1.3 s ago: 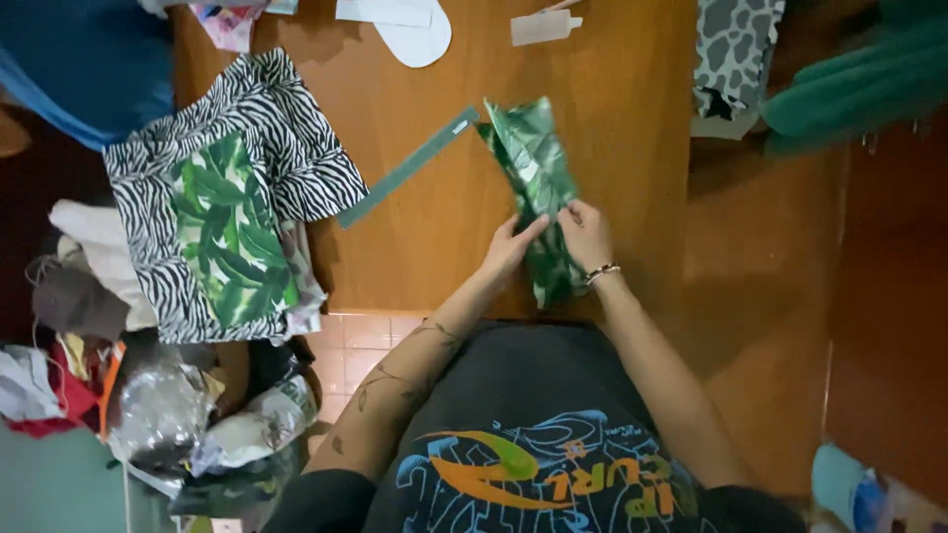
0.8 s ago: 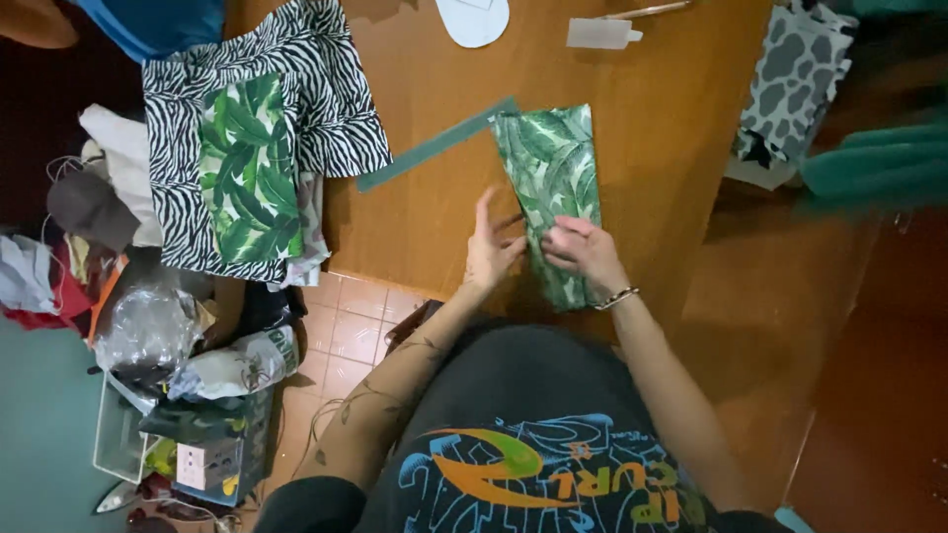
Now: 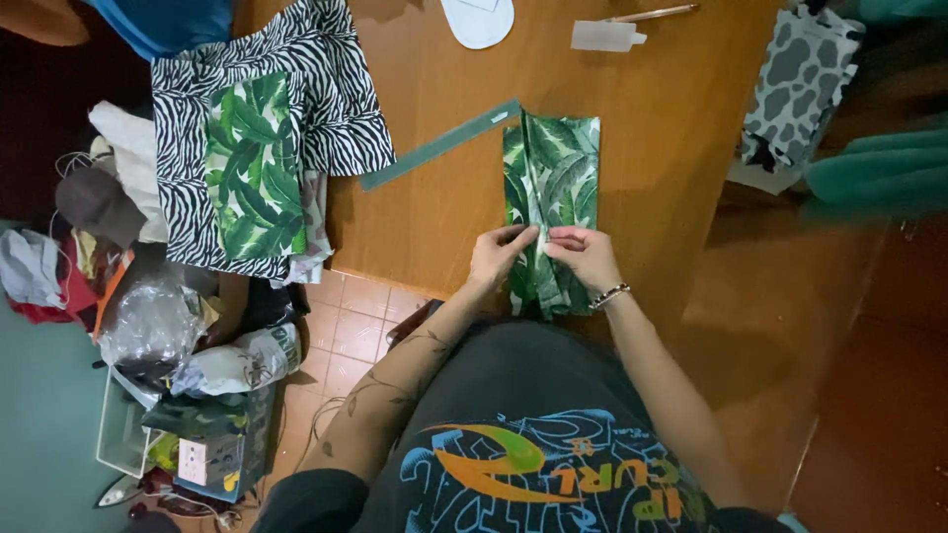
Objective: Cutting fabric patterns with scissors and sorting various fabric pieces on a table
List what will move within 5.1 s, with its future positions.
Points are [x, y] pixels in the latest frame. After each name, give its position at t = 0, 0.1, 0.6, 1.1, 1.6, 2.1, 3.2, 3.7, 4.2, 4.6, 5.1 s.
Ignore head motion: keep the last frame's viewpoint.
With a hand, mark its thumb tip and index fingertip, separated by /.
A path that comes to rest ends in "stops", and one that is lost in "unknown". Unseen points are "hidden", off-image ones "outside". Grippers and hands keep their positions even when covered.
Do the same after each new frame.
green leaf-print fabric sheet: [521, 207] [520, 210] [499, 215] [474, 215] [504, 221] [512, 217] stops
folded green leaf-print fabric: [564, 207] [565, 210] [594, 224] [608, 226] [656, 247] [692, 242] [306, 159] [266, 172] stops
left hand: [539, 225]/[526, 225] [534, 218]/[526, 220] [470, 229]/[468, 214] [403, 189]/[413, 173] [501, 294]/[491, 296] [492, 285]/[500, 210] [282, 167]/[274, 148] [370, 133]/[341, 91] [505, 223]/[492, 197] [564, 245]/[551, 224] [630, 148]/[628, 121]
right hand: [542, 249]/[550, 230] [553, 248]/[561, 229] [639, 243]/[649, 239] [632, 248]/[652, 248] [679, 241]/[688, 240] [737, 244]/[744, 237] [395, 178]/[399, 163] [471, 152]/[474, 144] [668, 141]/[661, 140] [698, 0]/outside outside

